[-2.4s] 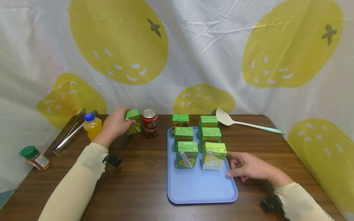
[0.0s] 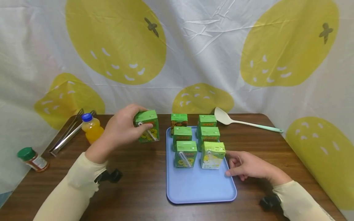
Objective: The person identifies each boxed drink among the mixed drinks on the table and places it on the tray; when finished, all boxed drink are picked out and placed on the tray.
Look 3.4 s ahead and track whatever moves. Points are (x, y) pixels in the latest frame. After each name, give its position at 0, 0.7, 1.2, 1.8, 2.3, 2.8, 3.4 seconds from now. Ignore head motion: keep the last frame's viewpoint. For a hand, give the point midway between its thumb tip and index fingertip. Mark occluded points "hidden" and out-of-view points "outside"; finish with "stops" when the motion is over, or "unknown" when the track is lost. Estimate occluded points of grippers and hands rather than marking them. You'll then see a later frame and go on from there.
green juice box with straw: (147, 126) (165, 145) (170, 154) (182, 168) (189, 172) stops
left hand: (154, 119) (171, 138) (176, 146) (187, 159) (192, 165) stops

